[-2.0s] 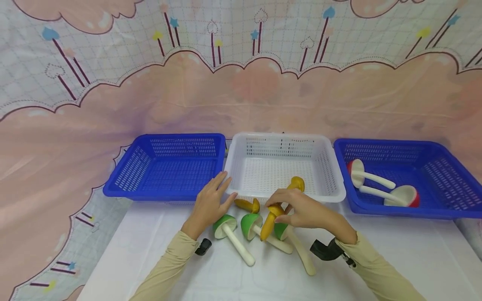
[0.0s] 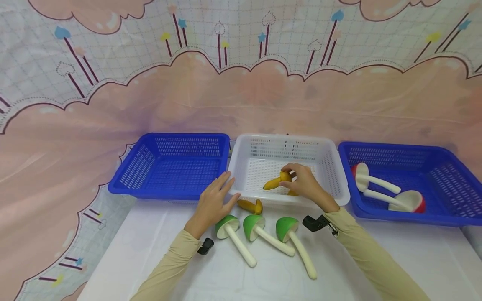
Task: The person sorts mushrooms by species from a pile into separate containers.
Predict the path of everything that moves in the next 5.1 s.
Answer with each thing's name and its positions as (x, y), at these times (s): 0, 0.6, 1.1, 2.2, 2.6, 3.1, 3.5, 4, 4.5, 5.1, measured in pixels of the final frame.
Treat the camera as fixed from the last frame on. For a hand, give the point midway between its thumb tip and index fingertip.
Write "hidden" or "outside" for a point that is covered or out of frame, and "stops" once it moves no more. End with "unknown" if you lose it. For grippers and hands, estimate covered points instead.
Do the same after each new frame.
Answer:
small yellow mushroom: (251, 207) (251, 207) (251, 207) (251, 207) (251, 207) (255, 207) (254, 209) (253, 208) (251, 207) (259, 201)
left hand: (232, 187) (232, 187) (232, 188) (230, 200) (236, 206) (243, 206) (243, 209) (245, 210) (243, 210) (251, 204)
right hand: (275, 178) (278, 183) (282, 183) (321, 185) (338, 189) stops

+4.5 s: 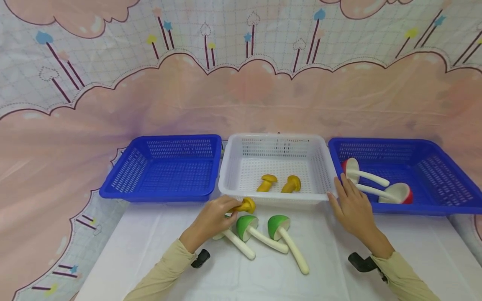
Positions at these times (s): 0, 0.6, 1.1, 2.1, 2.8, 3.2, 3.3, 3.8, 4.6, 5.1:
small yellow mushroom: (243, 206) (250, 198) (253, 188) (251, 170) (252, 171) (251, 171) (251, 172) (249, 182) stops
left hand: (235, 209) (242, 202) (245, 190) (243, 172) (245, 172) (243, 172) (242, 173) (241, 172) (240, 185) (226, 199)

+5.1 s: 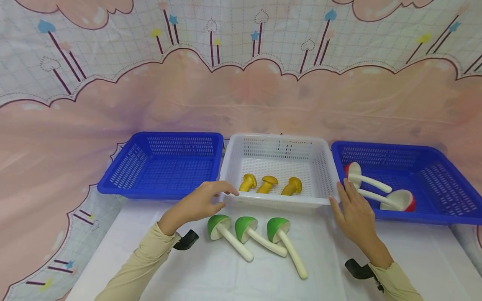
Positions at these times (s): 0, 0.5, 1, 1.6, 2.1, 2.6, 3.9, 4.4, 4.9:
green-capped mushroom with white stem: (229, 236) (229, 236) (229, 236) (229, 234) (226, 235) (225, 232) (203, 194) (192, 181) (179, 172)
left hand: (227, 200) (214, 216) (213, 227) (215, 228) (212, 230) (211, 225) (188, 191) (176, 178) (164, 169)

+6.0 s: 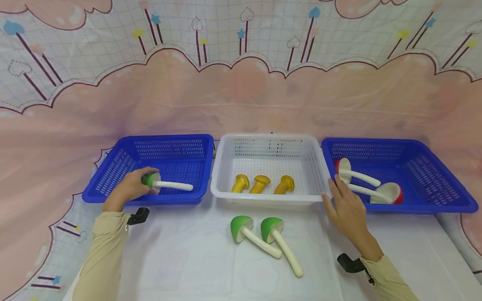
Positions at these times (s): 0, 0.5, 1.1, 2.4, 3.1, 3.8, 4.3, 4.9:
left hand: (154, 182) (155, 177) (167, 177) (211, 208) (232, 222) (241, 227) (241, 230) (231, 225)

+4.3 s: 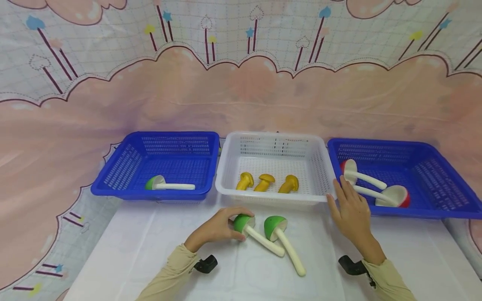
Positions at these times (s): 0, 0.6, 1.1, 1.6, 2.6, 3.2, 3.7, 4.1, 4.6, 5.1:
green-capped mushroom with white stem: (256, 234) (248, 231) (240, 223) (229, 213) (203, 188) (191, 174) (183, 166) (179, 165) (177, 167) (178, 171)
left hand: (245, 228) (235, 223) (225, 215) (214, 202) (184, 176) (174, 165) (167, 158) (163, 158) (162, 159) (165, 162)

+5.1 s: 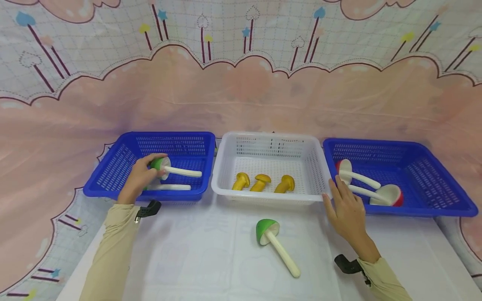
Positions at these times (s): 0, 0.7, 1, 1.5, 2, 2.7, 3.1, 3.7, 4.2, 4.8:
green-capped mushroom with white stem: (277, 245) (277, 245) (277, 245) (277, 245) (277, 245) (277, 245) (277, 245) (278, 244) (277, 239) (262, 226)
left hand: (160, 163) (165, 166) (168, 166) (181, 170) (202, 182) (236, 211) (257, 229) (266, 234) (263, 231) (247, 217)

